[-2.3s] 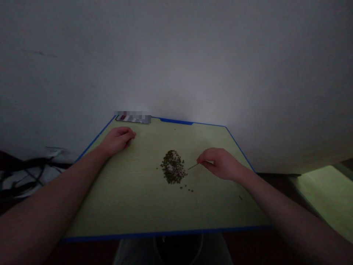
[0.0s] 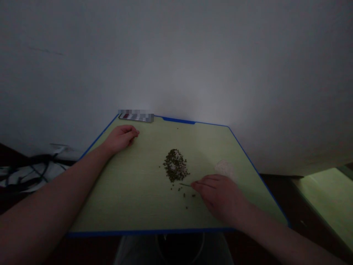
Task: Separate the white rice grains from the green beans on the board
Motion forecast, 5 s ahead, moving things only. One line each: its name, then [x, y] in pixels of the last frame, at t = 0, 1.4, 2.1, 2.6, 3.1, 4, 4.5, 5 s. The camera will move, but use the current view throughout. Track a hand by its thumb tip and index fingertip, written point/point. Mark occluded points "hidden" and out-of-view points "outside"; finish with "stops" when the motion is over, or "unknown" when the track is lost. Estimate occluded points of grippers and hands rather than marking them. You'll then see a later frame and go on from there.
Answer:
clear plastic protractor: [189, 185] [181, 196] [205, 190] [183, 214] [189, 223] [185, 133] [202, 160] [192, 160]
small bunch of green beans: [185, 195] [181, 205] [186, 212] [186, 223] hidden hidden hidden hidden
right hand: [201, 192]/[188, 188] [191, 199]/[179, 199] [215, 190]/[203, 186] [190, 207]/[178, 212] [198, 216]/[186, 223] [189, 132]/[185, 128] [206, 160]/[206, 165] [196, 158]/[191, 162]

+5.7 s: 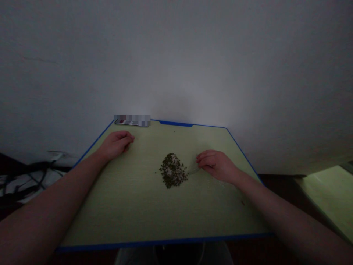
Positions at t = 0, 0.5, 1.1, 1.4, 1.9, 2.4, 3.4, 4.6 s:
clear plastic protractor: [195, 167] [215, 179] [191, 167] [190, 169] [202, 172] [207, 186] [202, 189] [198, 191]
right hand: [201, 164]/[198, 170] [222, 180]/[219, 186] [199, 163]/[194, 169] [197, 165]/[193, 171] [210, 172]/[207, 178] [218, 183]/[209, 184] [211, 196]/[201, 192] [208, 199]/[199, 195]

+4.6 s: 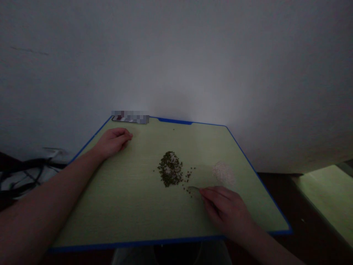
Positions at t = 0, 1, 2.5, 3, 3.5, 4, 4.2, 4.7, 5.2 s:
clear plastic protractor: [197, 191] [195, 194] [197, 190] [203, 182] [200, 181] [196, 180] [199, 177] [199, 176] [203, 173]
right hand: [207, 199]/[198, 195] [204, 202]/[197, 198] [205, 197]/[197, 194] [212, 189]/[203, 186] [208, 187]/[200, 183] [203, 187]/[195, 184] [207, 185]/[199, 180] [206, 184]/[198, 180] [210, 177]/[203, 173]

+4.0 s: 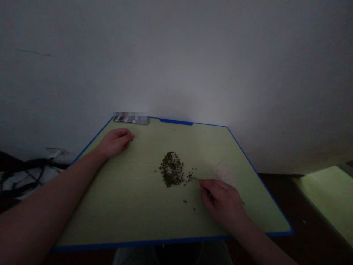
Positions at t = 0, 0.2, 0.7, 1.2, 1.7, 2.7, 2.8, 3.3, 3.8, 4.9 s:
clear plastic protractor: [198, 180] [201, 178] [200, 176] [205, 173] [202, 179] [199, 185] [198, 185] [200, 186] [207, 184] [197, 159]
right hand: [204, 187]/[197, 184] [208, 185]/[201, 180] [207, 184]/[200, 180] [212, 177]/[205, 173] [211, 185]/[203, 182] [207, 190]/[199, 187] [208, 190]/[198, 188] [208, 195]/[200, 192] [213, 192]/[206, 187] [201, 153]/[198, 160]

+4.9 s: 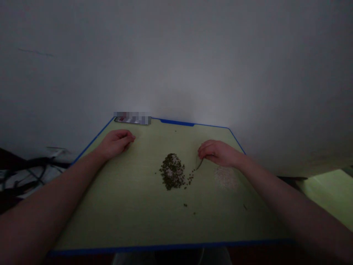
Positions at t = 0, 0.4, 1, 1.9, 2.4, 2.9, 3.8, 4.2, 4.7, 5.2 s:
clear plastic protractor: [199, 162] [196, 163] [197, 162] [208, 169] [204, 170] [200, 168] [204, 173] [211, 178] [213, 184] [200, 175]
right hand: [203, 155]/[199, 162] [200, 155]/[197, 162] [199, 155]/[197, 161] [212, 165]/[208, 172] [210, 166]/[205, 172] [206, 163]/[202, 168] [209, 167]/[204, 173] [217, 174]/[213, 182] [218, 182]/[214, 192] [208, 171]/[201, 176]

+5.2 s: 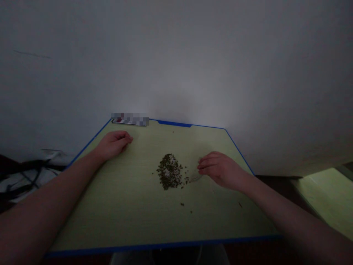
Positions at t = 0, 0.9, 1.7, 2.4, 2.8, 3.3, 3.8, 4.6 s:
clear plastic protractor: [196, 174] [195, 184] [193, 187] [191, 187] [189, 191] [184, 190] [192, 195] [177, 207]
small bunch of green beans: [186, 180] [186, 183] [184, 191] [184, 193] [183, 196] [182, 196] [185, 210] [182, 216]
right hand: [204, 170]/[197, 176] [205, 190]/[195, 187] [204, 192]/[193, 189] [200, 193]/[189, 189] [199, 195]/[188, 193] [193, 195]/[182, 193] [203, 201]/[191, 201] [187, 200]/[174, 198]

